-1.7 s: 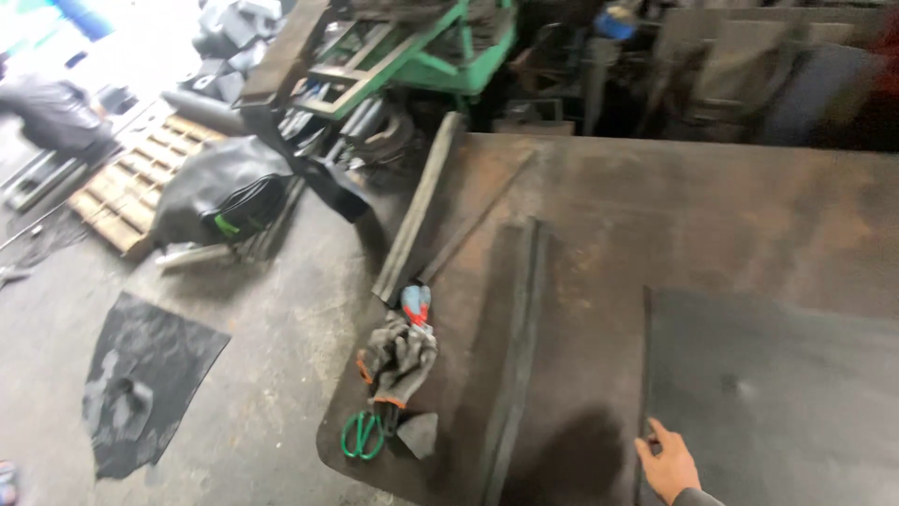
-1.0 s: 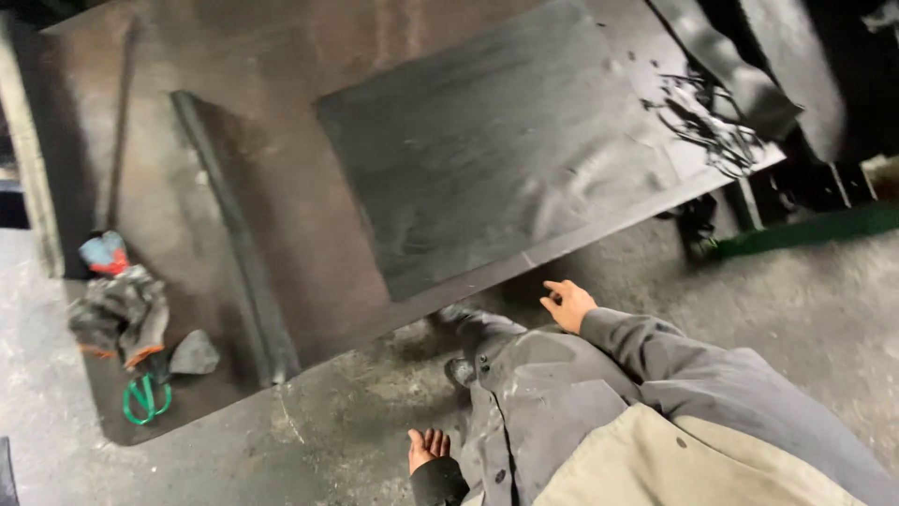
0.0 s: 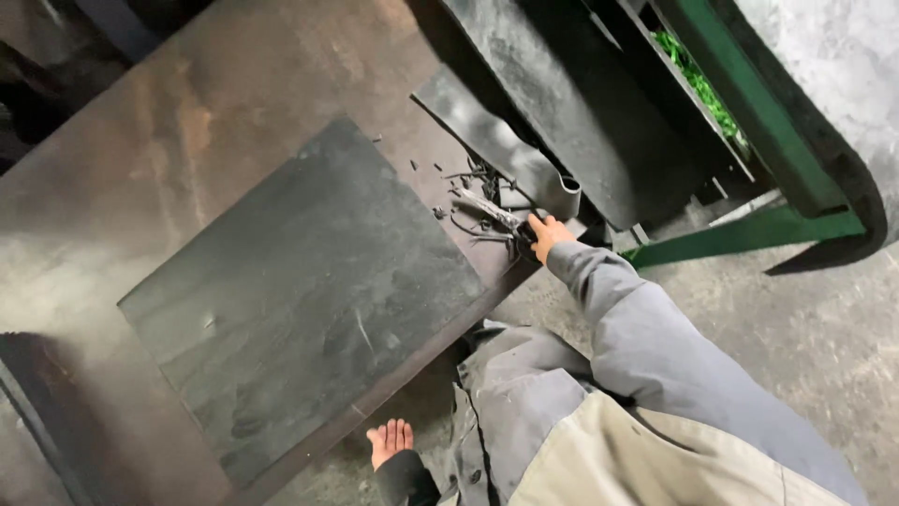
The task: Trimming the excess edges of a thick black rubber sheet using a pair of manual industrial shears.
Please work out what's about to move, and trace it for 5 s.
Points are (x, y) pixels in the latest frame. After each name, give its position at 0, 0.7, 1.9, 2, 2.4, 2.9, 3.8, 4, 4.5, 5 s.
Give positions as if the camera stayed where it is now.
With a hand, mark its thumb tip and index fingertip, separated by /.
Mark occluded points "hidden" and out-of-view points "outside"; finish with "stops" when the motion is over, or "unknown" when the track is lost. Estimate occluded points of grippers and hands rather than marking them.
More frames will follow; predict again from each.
large metal shears: (503, 218) (514, 195) (522, 229) (517, 233) (495, 251) (494, 252) (498, 253) (502, 251) (484, 259) (476, 270)
left hand: (365, 433)/(382, 424) (443, 438)/(454, 419) (479, 280)/(488, 285) (479, 282)/(487, 282) (482, 281)/(489, 279) (481, 280)/(488, 280) (480, 278)/(486, 274) (475, 280)/(482, 276) (468, 287)/(472, 286) (467, 289)/(471, 284)
right hand: (532, 245)/(529, 214) (521, 221)/(528, 215) (528, 222)/(519, 226) (523, 228)/(515, 232) (503, 246)/(497, 252) (501, 247)/(496, 252) (511, 250)/(504, 252) (516, 247)/(507, 248) (503, 256)/(494, 260) (491, 269)/(486, 270)

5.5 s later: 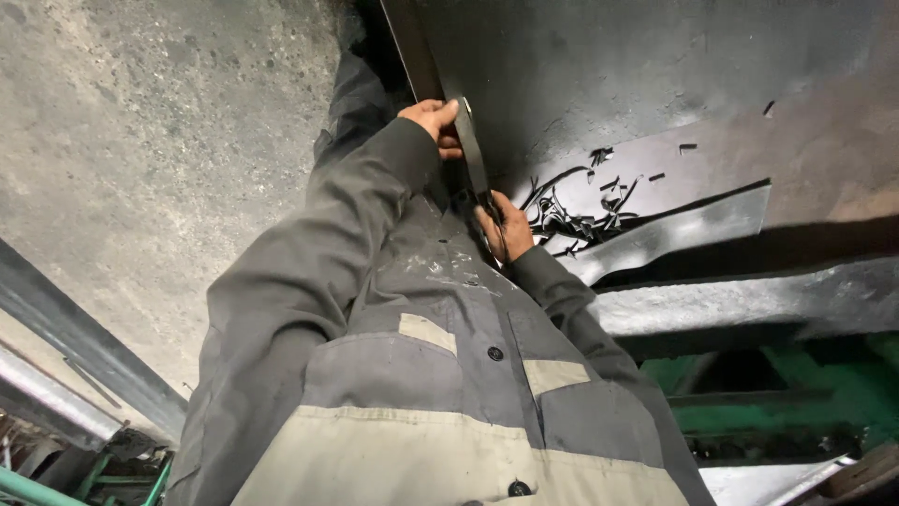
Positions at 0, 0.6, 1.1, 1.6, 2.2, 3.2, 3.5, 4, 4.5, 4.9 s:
large metal shears: (485, 183) (479, 139) (477, 142) (471, 110) (467, 104) (461, 44) (455, 44) (457, 48) (450, 57) (450, 20)
narrow black rubber strip: (471, 152) (475, 152) (468, 144) (469, 149) (461, 130) (464, 100) (460, 97) (455, 104) (441, 96) (437, 88)
left hand: (454, 103)/(456, 107) (460, 108)/(462, 115) (454, 78)/(456, 85) (453, 85)/(460, 96) (442, 29)/(442, 42) (445, 5)/(444, 26) outside outside outside/(425, 0) outside
right hand: (480, 212)/(483, 197) (471, 179)/(473, 161) (474, 180)/(477, 159) (471, 151)/(469, 125) (462, 137)/(468, 122) (449, 93)/(467, 34) (447, 87)/(463, 36) (454, 88)/(462, 35) (452, 89)/(458, 36) (448, 53)/(462, 2)

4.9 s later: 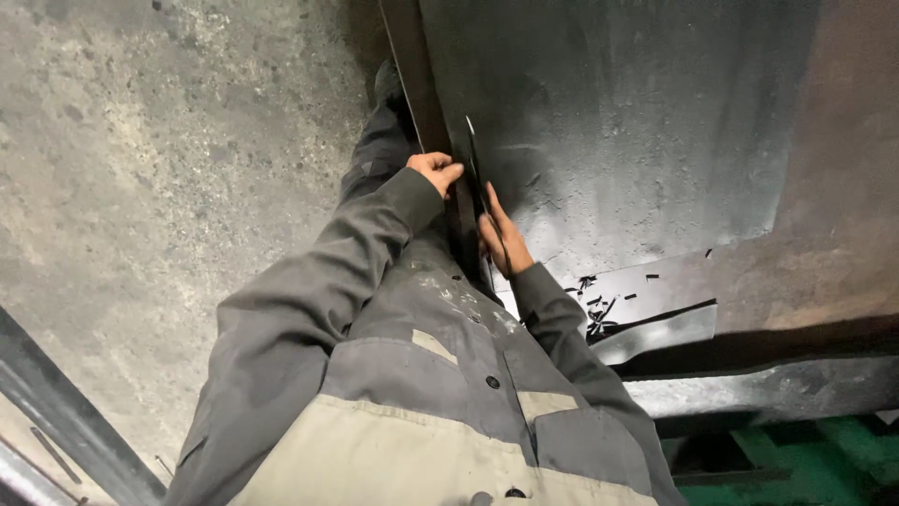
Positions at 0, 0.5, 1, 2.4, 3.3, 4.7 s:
large metal shears: (483, 197) (473, 178) (472, 181) (465, 140) (459, 97) (446, 47)
narrow black rubber strip: (466, 232) (458, 209) (454, 207) (447, 173) (444, 152) (434, 126)
left hand: (460, 166)/(457, 162) (455, 116)/(454, 124) (454, 119)/(453, 125) (443, 82)/(443, 89) (438, 31)/(438, 47) outside
right hand: (481, 221)/(491, 184) (469, 201)/(480, 168) (464, 202)/(478, 170) (459, 163)/(476, 125) (448, 122)/(465, 88) (433, 69)/(454, 34)

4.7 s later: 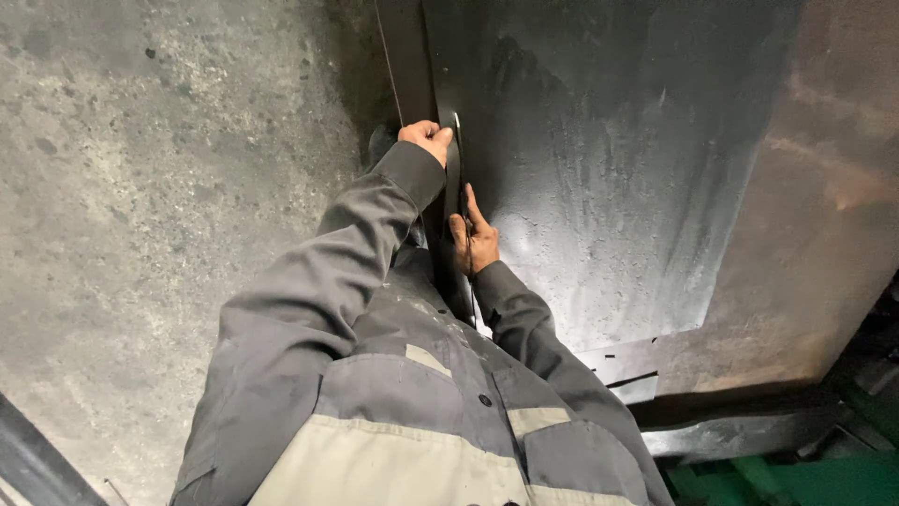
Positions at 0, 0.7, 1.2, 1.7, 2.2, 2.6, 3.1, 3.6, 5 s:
large metal shears: (464, 197) (468, 149) (462, 153) (464, 99) (457, 101) (455, 91) (453, 90) (559, 293) (532, 488)
narrow black rubber strip: (445, 247) (450, 228) (446, 227) (441, 212) (447, 203) (445, 197) (440, 190) (492, 332) (571, 469)
left hand: (449, 129)/(442, 134) (447, 84)/(446, 95) (442, 80)/(441, 91) (448, 82)/(447, 93) (435, 31)/(435, 41) (437, 33)/(435, 42) (437, 37)/(437, 45) (570, 257)/(578, 249) (572, 480)/(576, 466)
right hand: (452, 216)/(470, 184) (467, 177)/(469, 148) (452, 176)/(466, 144) (467, 129)/(471, 97) (449, 130)/(459, 97) (453, 121)/(464, 88) (448, 109)/(458, 76) (547, 314)/(568, 279) (516, 502)/(537, 475)

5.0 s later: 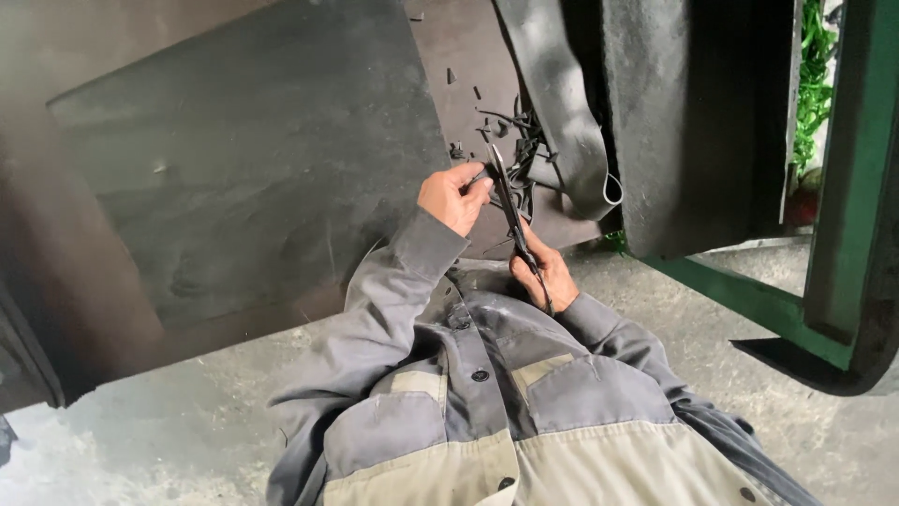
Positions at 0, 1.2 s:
narrow black rubber strip: (475, 183) (248, 331)
left hand: (487, 181)/(484, 168) (257, 331)/(248, 321)
right hand: (509, 265)/(516, 214) (431, 258)/(435, 233)

